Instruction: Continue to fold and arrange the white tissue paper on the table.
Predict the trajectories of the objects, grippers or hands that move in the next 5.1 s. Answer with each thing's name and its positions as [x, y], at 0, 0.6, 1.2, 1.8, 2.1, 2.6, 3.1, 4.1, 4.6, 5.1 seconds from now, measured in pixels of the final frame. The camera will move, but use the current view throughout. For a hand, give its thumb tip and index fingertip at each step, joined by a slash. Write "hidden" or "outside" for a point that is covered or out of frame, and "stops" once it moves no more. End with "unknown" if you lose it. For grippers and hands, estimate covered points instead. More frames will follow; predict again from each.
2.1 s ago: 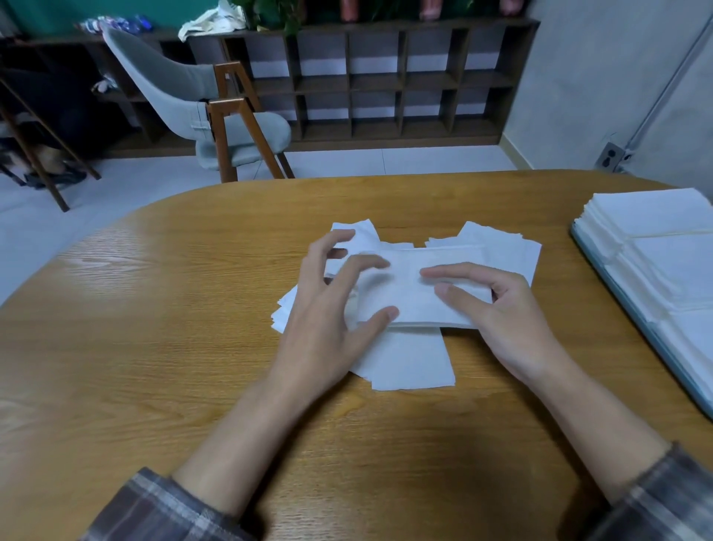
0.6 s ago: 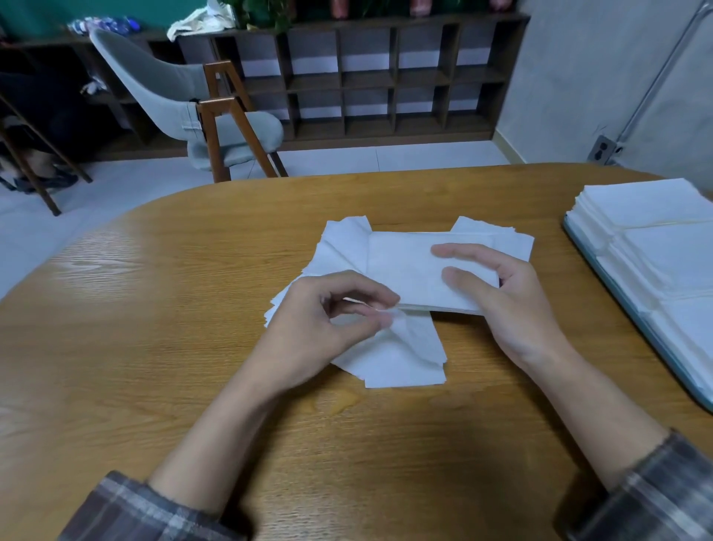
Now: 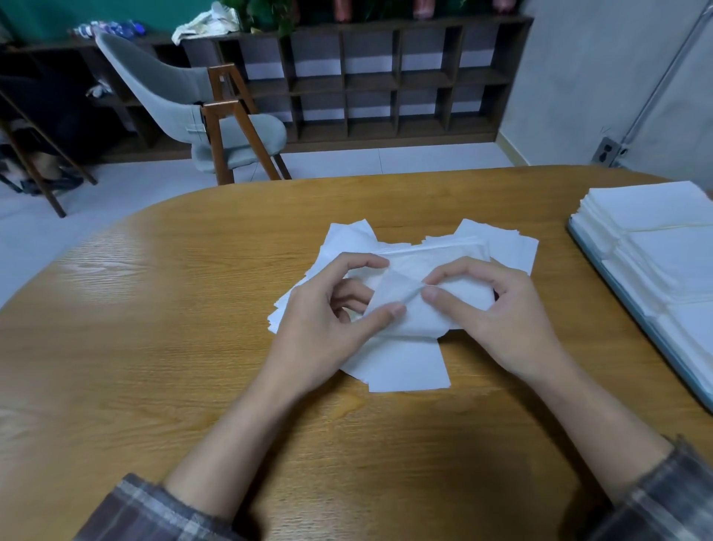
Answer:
stack of white tissues: [440, 279] [452, 293] [405, 311] [414, 293] [416, 294] [428, 284] [438, 284] [442, 312] [404, 324] [403, 324]
white tissue sheet: [407, 301] [392, 293] [397, 315] hidden hidden hidden hidden hidden hidden hidden
white tissue sheet: [409, 364] [409, 364] [409, 364] [409, 364] [409, 364] [417, 355] [396, 304] [388, 291] [394, 329] hidden
left hand: [397, 309]/[387, 277] [364, 279]/[363, 283] [373, 289]/[376, 294] [385, 285]/[370, 240] [391, 305]/[373, 251] [410, 372]/[410, 373] [372, 289]/[372, 299] [361, 278]/[361, 273] [377, 303]/[378, 296] [380, 301]/[376, 286]
right hand: [425, 295]/[428, 290] [442, 271]/[448, 265] [419, 298]/[425, 228] [441, 276]/[457, 206] [433, 291]/[421, 267] [444, 283]/[433, 260] [443, 285]/[429, 270] [435, 281]/[423, 275] [414, 303]/[410, 254] [416, 313]/[414, 251]

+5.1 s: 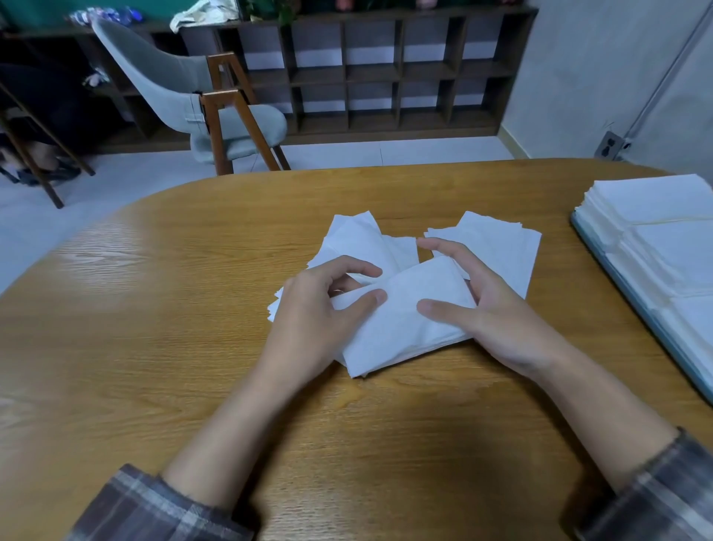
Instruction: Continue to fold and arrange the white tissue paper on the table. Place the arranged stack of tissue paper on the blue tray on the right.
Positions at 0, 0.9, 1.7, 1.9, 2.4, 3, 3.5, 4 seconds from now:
stack of white tissues: [405, 316] [422, 289] [653, 282] outside outside [712, 322] [708, 327] outside
small pile of white tissues: [496, 248] [496, 248] [496, 248] [496, 248] [496, 248] [496, 248] [496, 248] [520, 250]
left hand: [383, 292]/[379, 277] [407, 286]/[378, 219] [701, 290]/[684, 255] outside outside outside outside/[703, 256] [551, 294]/[539, 263]
right hand: [419, 304]/[417, 242] [438, 283]/[457, 210] outside outside outside outside outside [666, 285]/[643, 237]

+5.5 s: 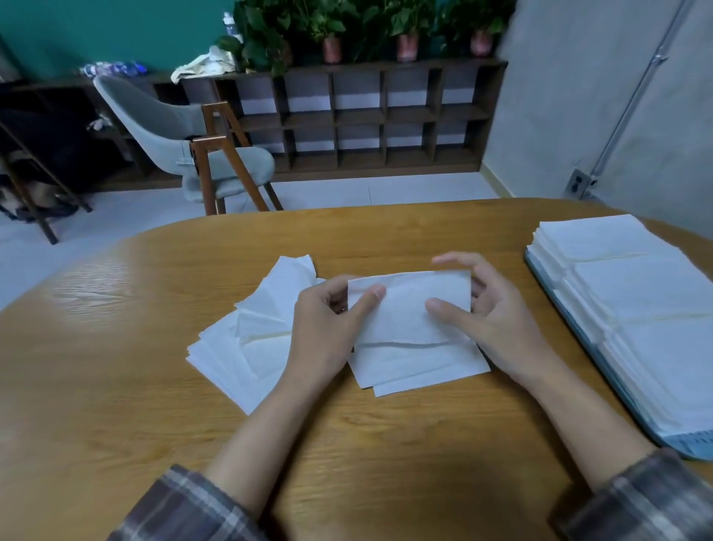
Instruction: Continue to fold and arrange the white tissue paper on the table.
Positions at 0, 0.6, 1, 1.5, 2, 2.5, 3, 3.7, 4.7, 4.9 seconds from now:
stack of white tissues: [409, 308] [439, 294] [418, 290] [408, 318] [406, 326] [404, 324] [440, 290] [434, 295] [426, 292] [430, 286]
small pile of white tissues: [419, 363] [419, 363] [419, 363] [419, 363] [419, 363] [419, 363] [419, 363] [431, 360] [406, 389] [406, 389]
white tissue sheet: [410, 359] [414, 335] [414, 317] [399, 324] [402, 327] hidden hidden hidden hidden hidden
white tissue sheet: hidden hidden hidden hidden hidden hidden [427, 349] [428, 350] [402, 324] [406, 302]
left hand: [376, 287]/[377, 297] [398, 356]/[396, 355] [375, 304]/[377, 310] [369, 294]/[372, 296] [380, 305]/[373, 302] [376, 302]/[361, 288] [415, 373]/[404, 352] [405, 358]/[399, 362] [371, 295]/[371, 302] [391, 312]/[379, 291]
right hand: [432, 304]/[433, 266] [457, 288]/[440, 275] [445, 280]/[424, 280] [424, 300]/[418, 302] [424, 300]/[427, 316] [420, 309]/[410, 286] [460, 291]/[446, 270] [453, 294]/[439, 275] [420, 310]/[416, 304] [441, 289]/[436, 288]

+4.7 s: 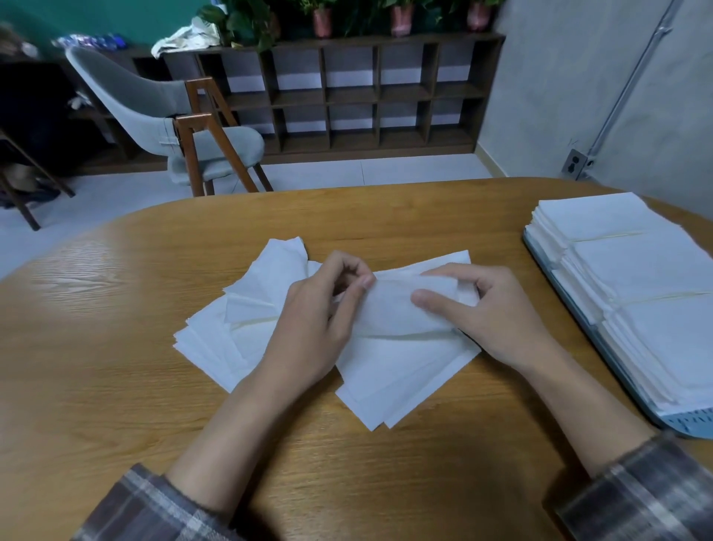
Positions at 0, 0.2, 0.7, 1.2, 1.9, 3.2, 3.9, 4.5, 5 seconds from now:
stack of white tissues: [423, 273] [428, 267] [437, 264] [432, 268] [397, 295] [427, 286] [420, 280] [424, 283] [398, 315]
white tissue sheet: [399, 307] [402, 283] [412, 273] hidden hidden hidden hidden hidden hidden
white tissue sheet: hidden hidden [395, 333] [404, 338] [388, 306] hidden hidden hidden hidden
white tissue sheet: hidden hidden hidden hidden [395, 375] [395, 375] [389, 356] [381, 324] [394, 318]
left hand: [366, 277]/[366, 285] [387, 295]/[374, 272] [356, 289]/[367, 283] [376, 312]/[386, 308] [364, 279]/[363, 261] [390, 308]/[375, 282] [388, 317]/[383, 323] [367, 292]/[367, 291] [375, 286]/[374, 281]
right hand: [418, 292]/[414, 286] [439, 270]/[434, 268] [470, 236]/[448, 258] [452, 254]/[432, 252] [419, 279]/[407, 281] [441, 272]/[428, 266] [450, 252]/[419, 266] [414, 292]/[408, 287] [403, 303]/[410, 234]

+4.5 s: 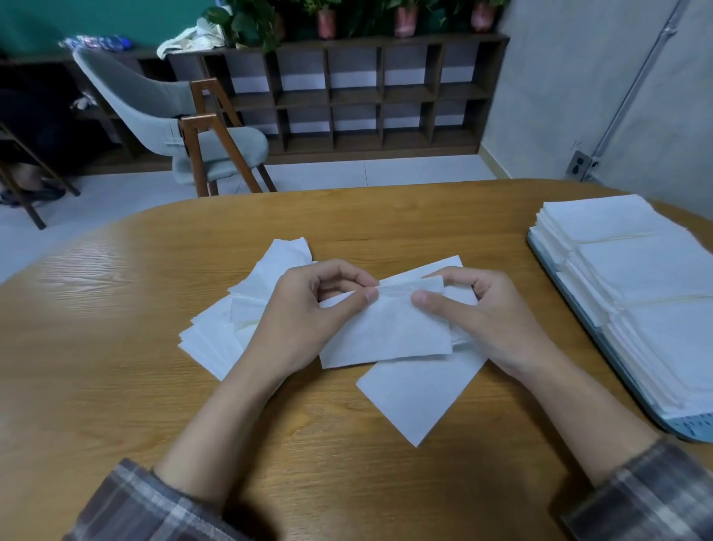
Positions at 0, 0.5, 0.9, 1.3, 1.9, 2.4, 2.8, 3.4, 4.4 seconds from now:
stack of white tissues: [429, 284] [403, 316] [404, 310] [415, 298] [433, 283] [419, 285] [401, 316] [406, 308] [454, 263]
white tissue sheet: [421, 390] [421, 390] [421, 390] [421, 390] [435, 352] [398, 321] [398, 318] hidden hidden
white tissue sheet: hidden hidden hidden hidden [273, 278] [273, 278] [273, 278] [273, 278] [389, 303]
left hand: [372, 293]/[372, 291] [379, 287]/[379, 282] [382, 288]/[374, 273] [379, 297]/[374, 268] [417, 374]/[415, 368] [381, 296]/[381, 289] [381, 291]/[375, 278] [367, 289]/[357, 267] [362, 297]/[371, 306]
right hand: [419, 293]/[413, 289] [408, 304]/[415, 235] [417, 294]/[416, 249] [430, 290]/[420, 275] [450, 275]/[433, 263] [426, 290]/[417, 289] [412, 297]/[417, 242] [421, 302]/[409, 293] [476, 262]/[459, 241]

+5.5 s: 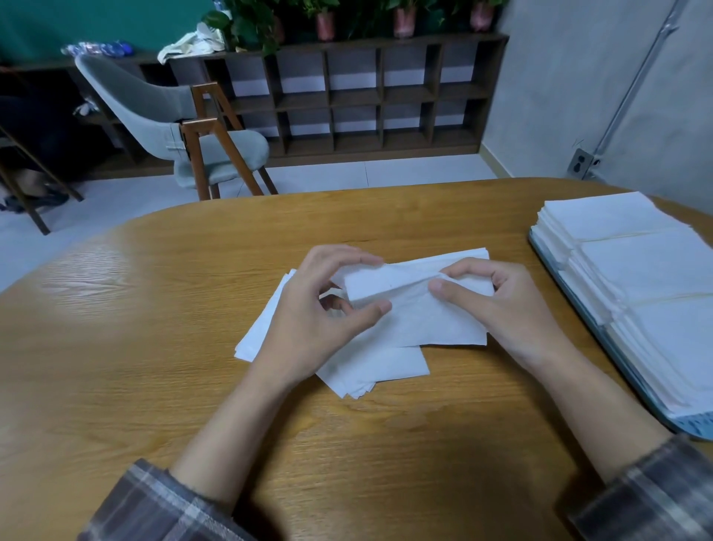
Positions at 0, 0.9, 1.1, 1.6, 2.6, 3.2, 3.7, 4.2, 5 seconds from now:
stack of white tissues: [435, 290] [421, 289] [420, 291] [409, 302] [410, 295] [441, 280] [421, 277] [448, 272] [400, 311]
white tissue sheet: hidden hidden hidden hidden [389, 357] [408, 348] [391, 309] [407, 283] [396, 313]
left hand: [386, 303]/[379, 266] [362, 274]/[370, 281] [369, 282]/[371, 273] [374, 295]/[382, 290] [374, 286]/[358, 252] [412, 379]/[410, 340] [390, 310]/[387, 318] [384, 302]/[385, 296] [378, 293]/[373, 276]
right hand: [434, 283]/[437, 285] [435, 286]/[425, 278] [431, 287]/[423, 274] [424, 293]/[423, 260] [429, 288]/[430, 237] [459, 277]/[442, 260] [433, 295]/[417, 267] [447, 267]/[445, 267] [417, 297]/[419, 242]

